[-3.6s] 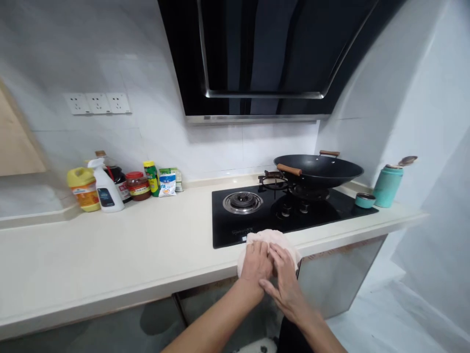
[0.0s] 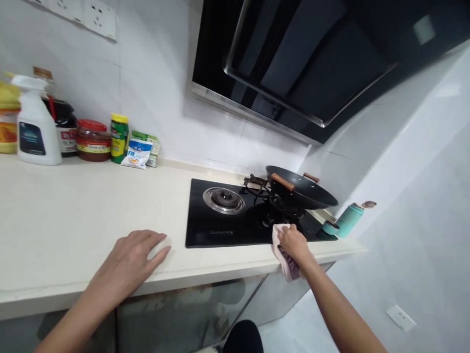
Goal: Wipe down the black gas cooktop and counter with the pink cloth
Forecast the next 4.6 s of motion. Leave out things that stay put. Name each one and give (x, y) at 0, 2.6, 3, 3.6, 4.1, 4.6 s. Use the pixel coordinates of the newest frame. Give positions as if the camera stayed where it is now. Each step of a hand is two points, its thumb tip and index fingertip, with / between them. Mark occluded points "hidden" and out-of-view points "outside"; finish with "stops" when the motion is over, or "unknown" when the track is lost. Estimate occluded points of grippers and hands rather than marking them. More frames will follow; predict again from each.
pink cloth: (285, 251) (261, 205) (253, 207) (233, 219) (263, 203) (266, 205)
left hand: (167, 248)/(165, 238) (194, 217)/(195, 218) stops
right hand: (279, 232)/(281, 232) (259, 214)/(260, 205) (249, 217)/(252, 210) (234, 236)/(228, 216) (258, 210)/(254, 199) unknown

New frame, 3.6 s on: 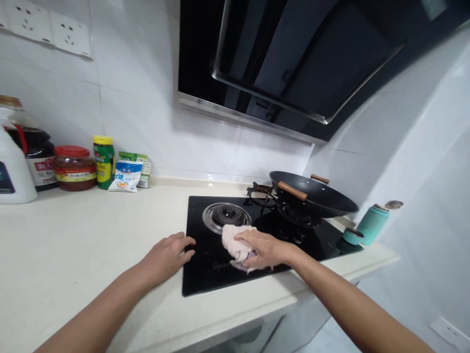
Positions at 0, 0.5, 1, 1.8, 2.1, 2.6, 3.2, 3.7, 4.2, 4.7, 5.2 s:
pink cloth: (241, 245) (272, 216) (276, 219) (282, 224) (276, 219) (283, 234) (295, 263) (257, 226) (238, 202) (185, 213) (227, 247)
left hand: (193, 250)/(196, 247) (193, 250)/(196, 246) (194, 250)/(195, 246) (195, 249)/(195, 244) (195, 249)/(195, 244) (195, 249)/(195, 244) (197, 248)/(198, 241) (193, 251)/(197, 245) (185, 253)/(192, 253) (168, 231)/(177, 226) (170, 234)/(177, 232)
right hand: (244, 270)/(235, 240) (268, 226)/(262, 212) unknown

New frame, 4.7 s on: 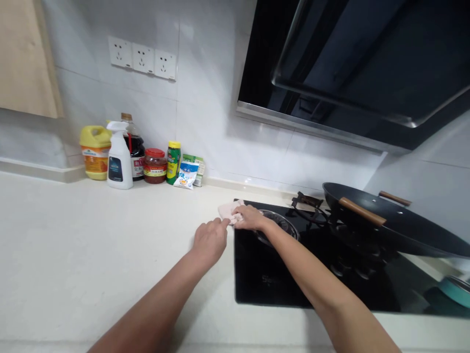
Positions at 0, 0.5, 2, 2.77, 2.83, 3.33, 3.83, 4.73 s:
pink cloth: (232, 212) (276, 257) (261, 273) (273, 280) (271, 281) (305, 243) (271, 206) (248, 283)
left hand: (222, 228)/(228, 224) (222, 231)/(227, 230) (229, 234)/(233, 231) (231, 237)/(235, 236) (231, 238)/(235, 237) (233, 243)/(238, 242) (232, 227)/(236, 227) (222, 224)/(225, 220)
right hand: (236, 227)/(233, 215) (285, 280)/(280, 264) (269, 267)/(269, 261) (268, 291)/(261, 271) (269, 296)/(262, 274) (299, 233)/(301, 236) (269, 204)/(269, 204) (250, 306)/(246, 293)

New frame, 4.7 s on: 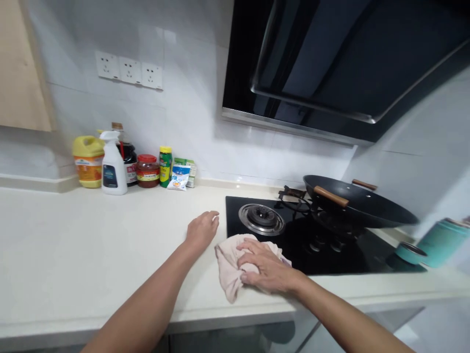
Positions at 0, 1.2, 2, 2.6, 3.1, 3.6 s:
pink cloth: (239, 263) (309, 278) (225, 306) (279, 287) (277, 280) (274, 286)
left hand: (214, 218)/(218, 215) (224, 222)/(226, 221) (225, 225)/(225, 225) (229, 227)/(230, 227) (229, 231)/(232, 231) (233, 238)/(237, 236)
right hand: (242, 280)/(238, 271) (311, 282)/(313, 286) (209, 346)/(221, 321) (294, 256)/(298, 254) (259, 279)/(258, 256) (265, 282)/(255, 268)

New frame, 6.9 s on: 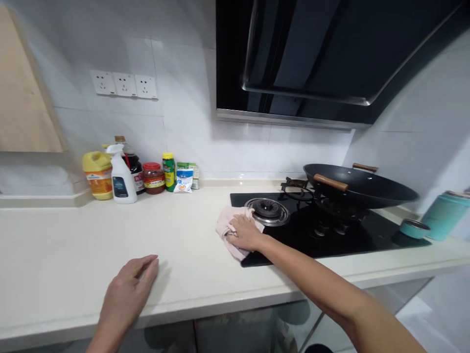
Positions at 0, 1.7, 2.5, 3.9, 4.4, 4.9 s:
pink cloth: (236, 230) (346, 224) (297, 206) (357, 253) (255, 278) (295, 272)
right hand: (227, 239)/(229, 226) (336, 208)/(335, 213) (287, 210)/(287, 204) (340, 247)/(344, 240) (239, 287)/(243, 272) (280, 272)/(283, 264)

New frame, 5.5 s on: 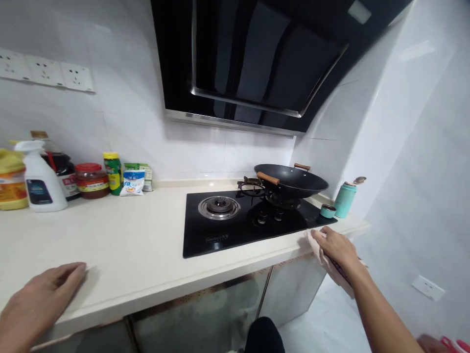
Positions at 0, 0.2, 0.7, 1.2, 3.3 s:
pink cloth: (330, 260) (314, 231) (259, 249) (164, 280) (181, 201)
left hand: (83, 265)/(83, 270) (84, 268)/(83, 271) (90, 268)/(86, 269) (86, 271)/(86, 272) (186, 197)/(180, 191)
right hand: (313, 229)/(319, 235) (303, 218)/(310, 220) (247, 243)/(256, 240) (139, 277)/(156, 262) unknown

